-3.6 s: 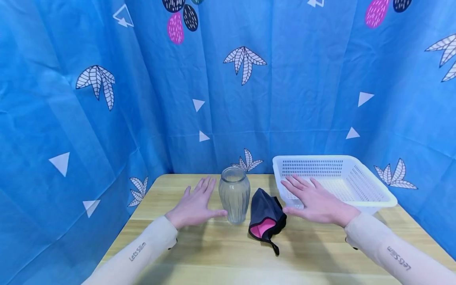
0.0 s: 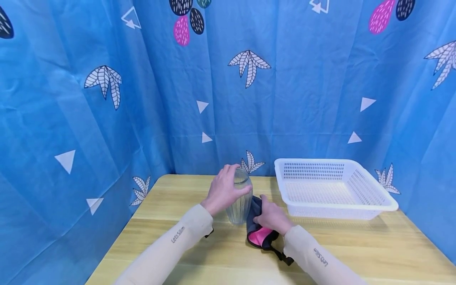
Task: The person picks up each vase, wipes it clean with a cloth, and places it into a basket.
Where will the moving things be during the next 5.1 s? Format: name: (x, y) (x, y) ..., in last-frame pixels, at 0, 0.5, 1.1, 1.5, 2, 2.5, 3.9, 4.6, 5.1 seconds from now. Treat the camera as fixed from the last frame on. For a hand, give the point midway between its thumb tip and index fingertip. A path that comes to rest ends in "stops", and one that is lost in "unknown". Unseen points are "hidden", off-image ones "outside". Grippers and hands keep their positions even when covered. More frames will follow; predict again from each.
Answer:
dark gray and pink cloth: (257, 223) (257, 221) (261, 200) (261, 200) (255, 200) (256, 203) (258, 206) (261, 224) (262, 200)
right hand: (256, 207) (255, 202) (258, 180) (255, 184) (249, 181) (252, 182) (254, 182) (254, 200) (255, 178)

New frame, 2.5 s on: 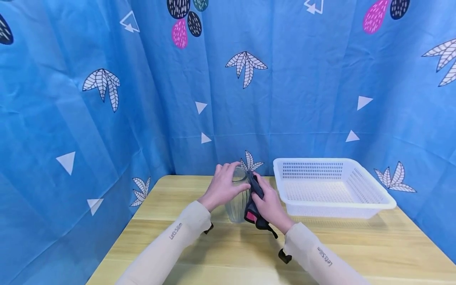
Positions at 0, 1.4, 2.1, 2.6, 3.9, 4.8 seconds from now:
dark gray and pink cloth: (254, 203) (257, 205) (260, 223) (259, 200) (259, 196) (260, 221)
right hand: (250, 182) (252, 182) (252, 200) (253, 177) (253, 174) (252, 198)

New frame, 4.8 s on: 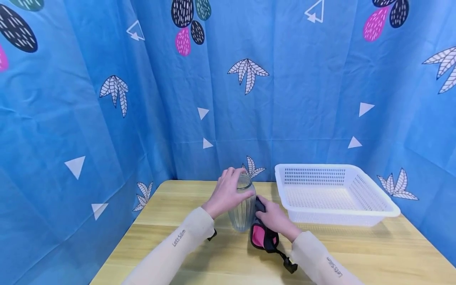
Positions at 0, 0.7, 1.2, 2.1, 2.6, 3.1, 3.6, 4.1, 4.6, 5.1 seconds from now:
dark gray and pink cloth: (261, 227) (257, 211) (258, 235) (258, 214) (260, 234) (261, 204) (261, 222) (262, 227) (260, 204) (260, 233)
right hand: (254, 203) (254, 189) (252, 213) (255, 194) (254, 211) (256, 184) (255, 201) (256, 205) (256, 186) (254, 211)

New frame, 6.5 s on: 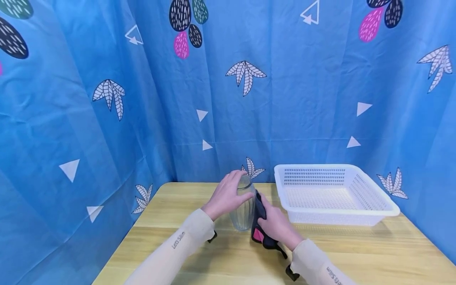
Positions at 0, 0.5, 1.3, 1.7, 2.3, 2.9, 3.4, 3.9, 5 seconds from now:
dark gray and pink cloth: (260, 222) (263, 225) (262, 226) (263, 221) (261, 214) (263, 232) (261, 204) (261, 223) (262, 209)
right hand: (257, 206) (258, 206) (257, 208) (259, 203) (258, 196) (256, 214) (259, 187) (257, 205) (259, 192)

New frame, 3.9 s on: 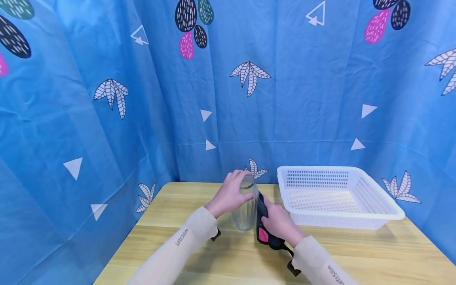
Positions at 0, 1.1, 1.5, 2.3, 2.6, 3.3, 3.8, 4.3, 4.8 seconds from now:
dark gray and pink cloth: (264, 224) (264, 210) (264, 230) (264, 207) (263, 215) (267, 225) (264, 211) (267, 235) (268, 217)
right hand: (260, 206) (262, 193) (259, 213) (263, 190) (261, 198) (260, 207) (262, 193) (260, 220) (264, 198)

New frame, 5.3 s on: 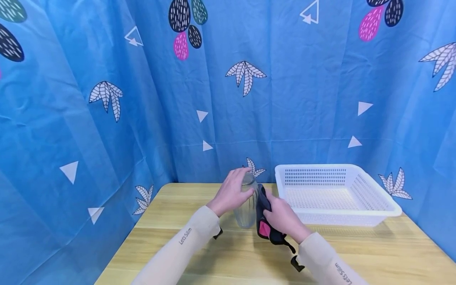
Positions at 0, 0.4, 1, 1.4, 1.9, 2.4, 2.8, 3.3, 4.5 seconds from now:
dark gray and pink cloth: (265, 217) (265, 235) (266, 215) (263, 211) (262, 229) (267, 229) (263, 206) (263, 231) (263, 212)
right hand: (260, 200) (258, 220) (262, 195) (260, 193) (258, 213) (260, 211) (260, 188) (259, 215) (261, 194)

